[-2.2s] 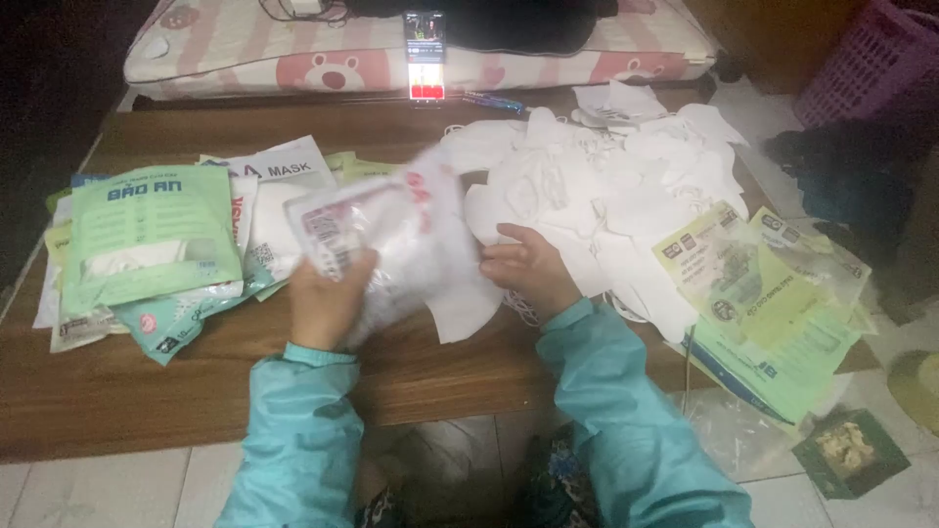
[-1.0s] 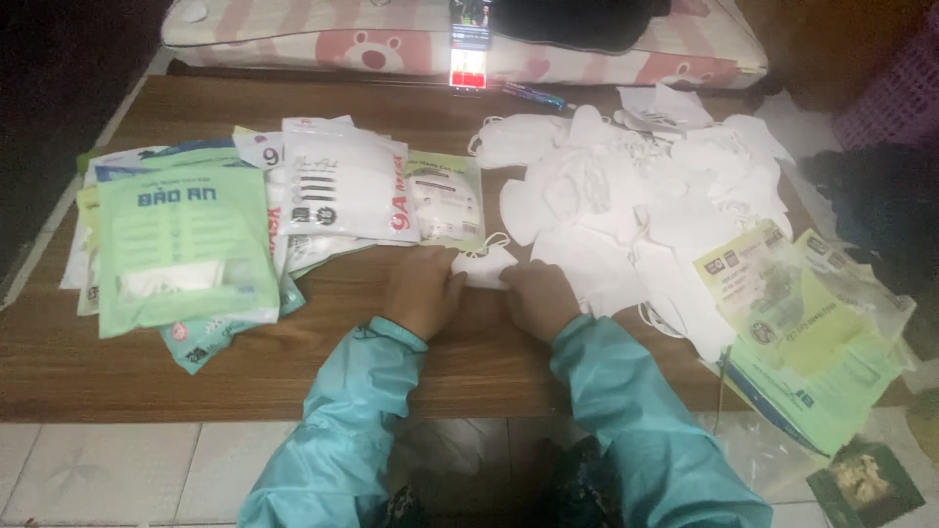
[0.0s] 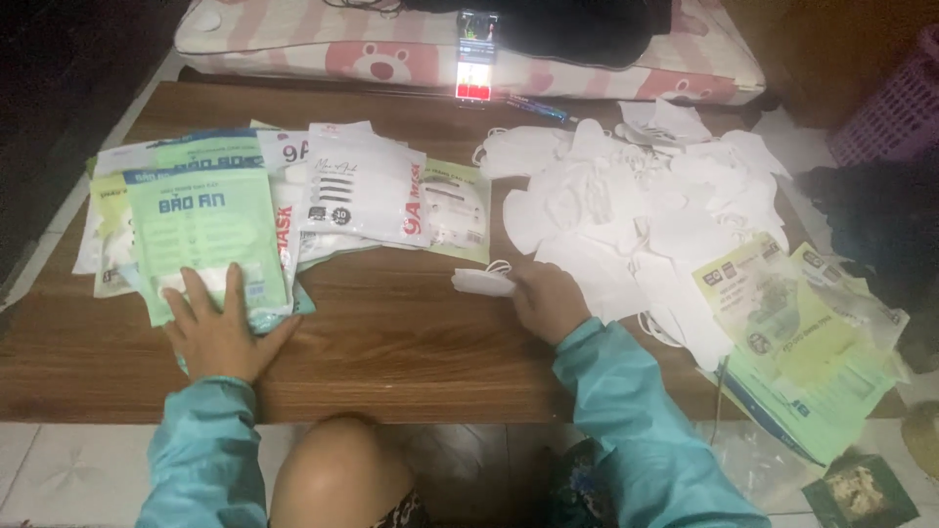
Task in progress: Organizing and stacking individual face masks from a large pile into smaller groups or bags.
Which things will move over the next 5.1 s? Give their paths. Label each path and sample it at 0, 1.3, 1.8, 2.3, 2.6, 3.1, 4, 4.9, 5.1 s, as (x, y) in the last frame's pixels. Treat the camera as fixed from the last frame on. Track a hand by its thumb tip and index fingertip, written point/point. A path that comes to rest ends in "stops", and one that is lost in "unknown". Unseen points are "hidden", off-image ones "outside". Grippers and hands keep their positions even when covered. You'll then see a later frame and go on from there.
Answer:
stack of white masks: (486, 282) (506, 299) (504, 301) (497, 302) (496, 302) (489, 300) (478, 308) (430, 274) (484, 295)
white face mask: hidden hidden hidden hidden hidden hidden hidden (522, 276) (503, 296)
left hand: (299, 318)/(235, 264) (471, 279)/(473, 273) (467, 278)/(466, 273) (443, 262)/(448, 259) (442, 261)/(450, 259) (450, 264)/(456, 261) (459, 274)/(461, 266) (412, 246)/(407, 242) (449, 261)/(447, 256)
right hand: (522, 292)/(511, 281) (527, 293)/(530, 269) (537, 297)/(543, 271) (547, 304)/(542, 292) (548, 295)/(542, 286) (532, 295)/(525, 289) (514, 303)/(511, 293) (544, 273)/(546, 260) (525, 282)/(523, 277)

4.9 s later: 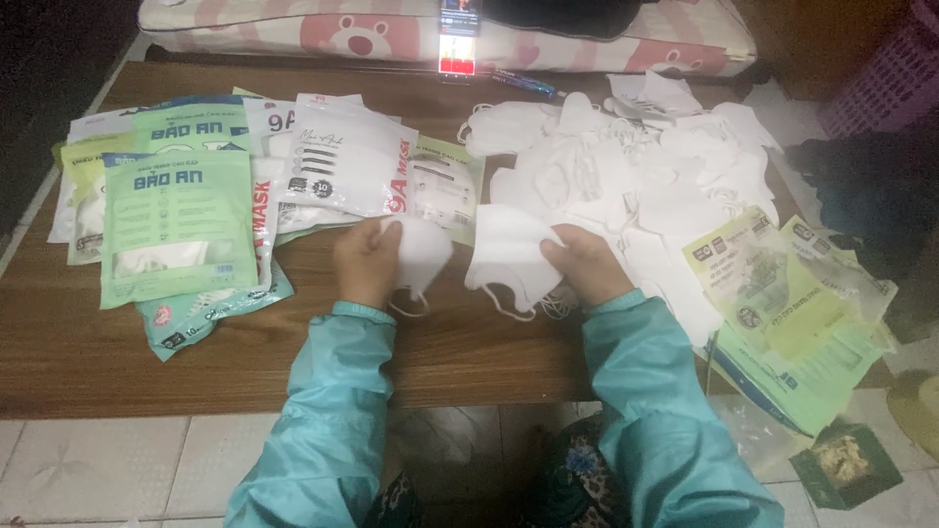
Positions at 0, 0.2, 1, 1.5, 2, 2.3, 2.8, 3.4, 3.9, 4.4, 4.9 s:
stack of white masks: (417, 254) (473, 273) (435, 259) (441, 267) (443, 263) (443, 268) (471, 301) (476, 314) (451, 270) (449, 270) (447, 259)
white face mask: (511, 254) (492, 275) hidden hidden hidden hidden hidden hidden hidden hidden hidden
white face mask: hidden hidden (552, 251) (555, 250) (527, 262) (490, 282) (480, 304) hidden hidden hidden hidden
white face mask: hidden hidden hidden hidden hidden (577, 251) (577, 251) (577, 251) (577, 251) (563, 262) (496, 271)
left hand: (397, 225)/(392, 221) (436, 240)/(434, 235) (410, 229)/(415, 224) (417, 232)/(424, 229) (419, 235)/(425, 228) (437, 240)/(443, 232) (452, 251)/(456, 246) (473, 271)/(476, 265) (432, 237)/(432, 228) (433, 239)/(433, 232) (426, 236)/(430, 225)
right hand: (533, 250)/(535, 237) (514, 260)/(512, 255) (559, 253)/(561, 238) (569, 270)/(580, 248) (533, 262)/(543, 225) (530, 320)/(493, 252) (490, 290)/(496, 283) (489, 289)/(493, 280) (582, 266)/(597, 242) (569, 259)/(579, 229) (533, 269)/(521, 242)

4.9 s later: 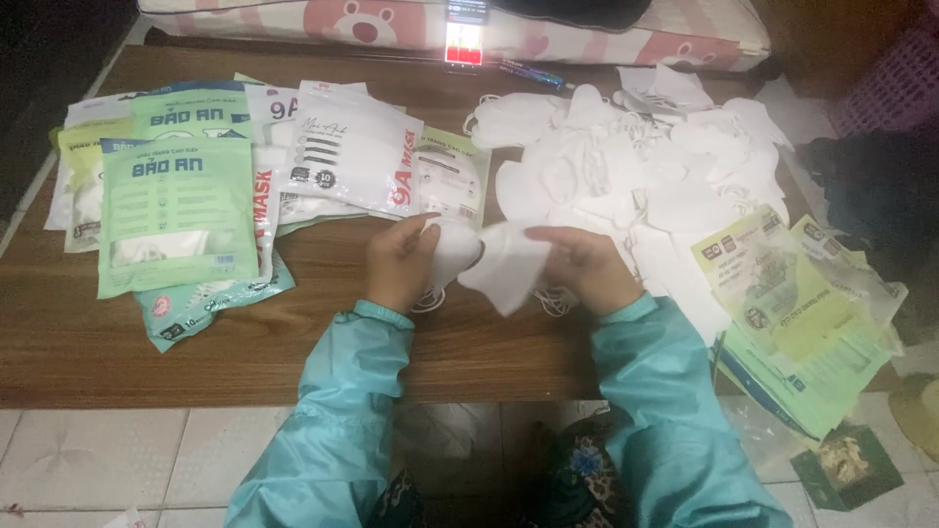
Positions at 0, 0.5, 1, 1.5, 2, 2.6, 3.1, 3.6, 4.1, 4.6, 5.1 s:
stack of white masks: (452, 252) (469, 272) (474, 276) (454, 253) (458, 260) (457, 259) (456, 251) (482, 303) (485, 307) (459, 259) (458, 263)
white face mask: (508, 265) (475, 274) hidden hidden hidden hidden hidden hidden hidden hidden hidden
white face mask: hidden (582, 246) (582, 246) (582, 246) (573, 252) (538, 256) (521, 268) (492, 305) hidden hidden hidden
left hand: (431, 228)/(435, 217) (444, 231)/(442, 224) (464, 239)/(459, 231) (436, 231)/(435, 216) (434, 232)/(435, 217) (435, 230)/(438, 215) (438, 228)/(437, 213) (464, 253)/(472, 247) (478, 264)/(482, 256) (438, 229)/(437, 212) (439, 230)/(442, 214)
right hand: (539, 264)/(528, 236) (513, 256)/(512, 273) (509, 248)/(509, 267) (576, 234)/(580, 233) (589, 261)/(623, 238) (584, 266)/(557, 245) (546, 247)/(538, 244) (508, 273)/(504, 265) (502, 271)/(500, 266) (585, 258)/(598, 252) (573, 270)/(619, 227)

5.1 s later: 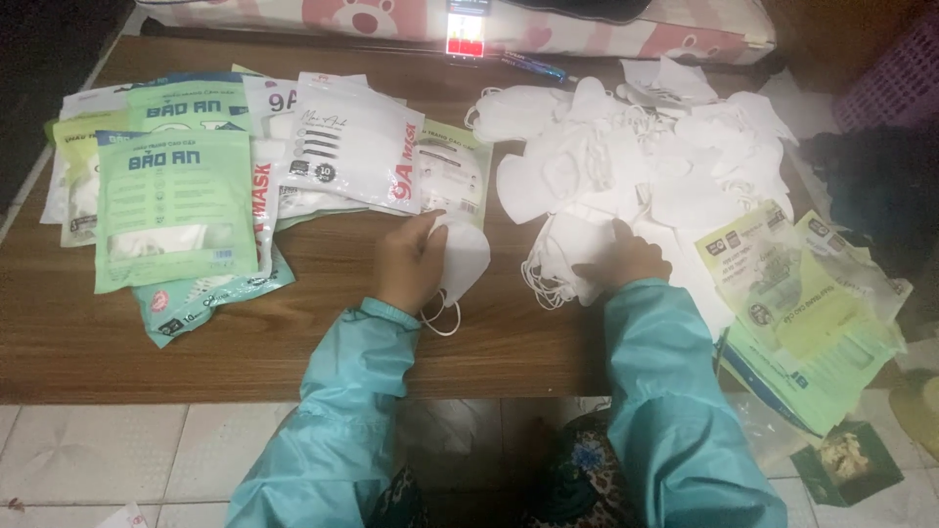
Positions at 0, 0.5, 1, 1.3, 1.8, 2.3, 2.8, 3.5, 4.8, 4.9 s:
stack of white masks: (459, 258) (460, 257) (463, 258) (487, 300) (490, 311) (490, 313) (452, 252) (456, 254) (481, 302) (482, 302)
white face mask: (572, 249) (562, 255) (517, 275) (498, 302) hidden hidden hidden hidden hidden hidden
white face mask: hidden hidden hidden (582, 253) (582, 253) (582, 253) (582, 253) (563, 256) (481, 304) hidden
left hand: (440, 225)/(443, 208) (442, 225)/(445, 209) (444, 227)/(445, 212) (468, 246)/(472, 238) (475, 253)/(483, 250) (487, 262)/(489, 250) (427, 215)/(420, 204) (430, 220)/(426, 209) (475, 255)/(487, 243) (471, 254)/(482, 243)
right hand: (574, 265)/(620, 222) (585, 250)/(559, 238) (537, 258)/(529, 252) (513, 282)/(511, 270) (499, 278)/(502, 268) (500, 270)/(501, 271) (598, 260)/(602, 246) (597, 247)/(596, 225) (503, 272)/(497, 266) (504, 264)/(496, 259)

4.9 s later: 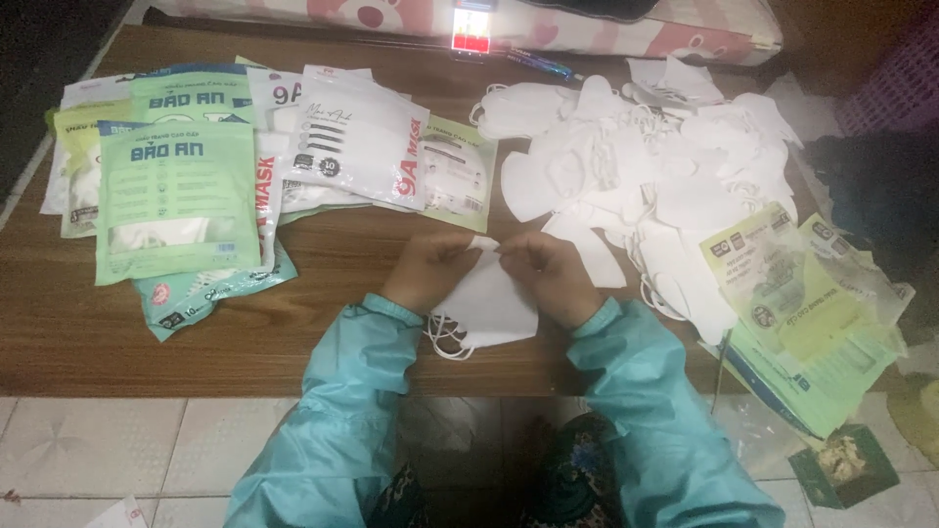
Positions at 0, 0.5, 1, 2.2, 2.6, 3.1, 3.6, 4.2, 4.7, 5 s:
stack of white masks: (484, 299) (485, 299) (465, 257) (461, 246) (487, 295) (485, 302) (482, 299) (464, 265) stops
white face mask: (588, 246) (588, 246) (563, 251) (538, 251) (496, 295) hidden hidden hidden hidden hidden
white face mask: hidden hidden hidden hidden (541, 230) (541, 230) (541, 230) (538, 249) stops
left hand: (474, 250)/(485, 240) (489, 254)/(488, 246) (450, 224)/(448, 212) (444, 214)/(440, 202) (478, 248)/(477, 231) (478, 253)/(480, 243) (480, 254)/(481, 242) (451, 227)/(445, 212) stops
right hand: (507, 261)/(500, 256) (508, 254)/(500, 246) (586, 249)/(586, 246) (567, 237)/(567, 227) (515, 274)/(514, 266) (506, 267)/(502, 263) (508, 265)/(505, 262) (556, 271)/(559, 244) (563, 280)/(560, 266) (561, 277)/(570, 265)

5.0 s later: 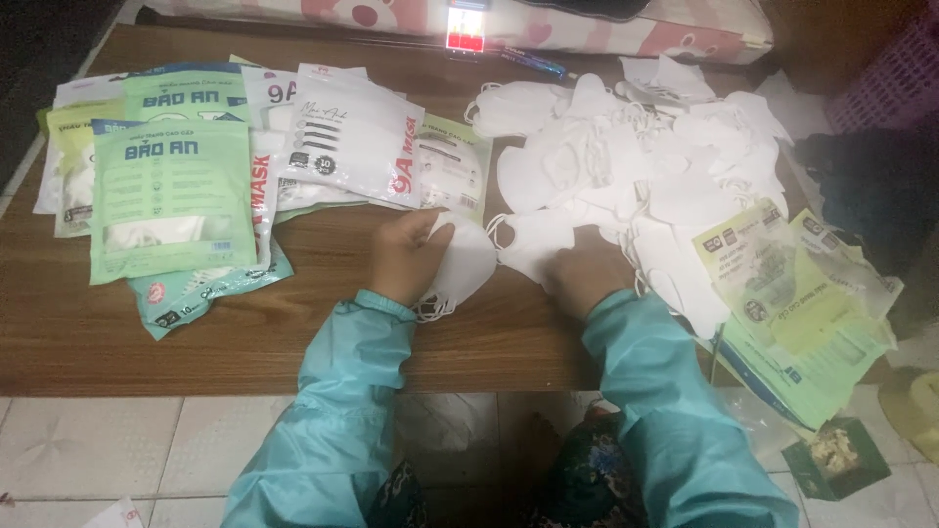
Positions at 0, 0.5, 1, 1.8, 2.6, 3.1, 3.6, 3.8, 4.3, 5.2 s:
stack of white masks: (462, 261) (457, 250) (457, 258) (457, 257) (457, 253) (483, 293) (484, 299) (485, 299) (461, 246) (457, 246)
white face mask: (537, 243) (531, 244) (468, 438) stops
white face mask: hidden hidden (534, 241) (531, 242) (541, 254) (496, 295) hidden hidden hidden hidden
white face mask: hidden hidden hidden hidden hidden (540, 239) (540, 239) (540, 239) (537, 258) (528, 275)
left hand: (449, 225)/(445, 211) (442, 219)/(438, 204) (444, 222)/(439, 207) (446, 220)/(441, 205) (441, 219)/(436, 206) (473, 246)/(470, 231) (487, 255)/(488, 241) (485, 252)/(486, 239) (441, 215)/(434, 196) (439, 214)/(434, 198)
right hand: (557, 273)/(566, 262) (565, 242)/(567, 227) (533, 285)/(527, 259) (527, 289)/(526, 258) (561, 238)/(578, 204) (500, 276)/(500, 275) (493, 263)/(495, 273) (492, 260)/(491, 274) (553, 283)/(556, 221) (540, 339)/(523, 289)

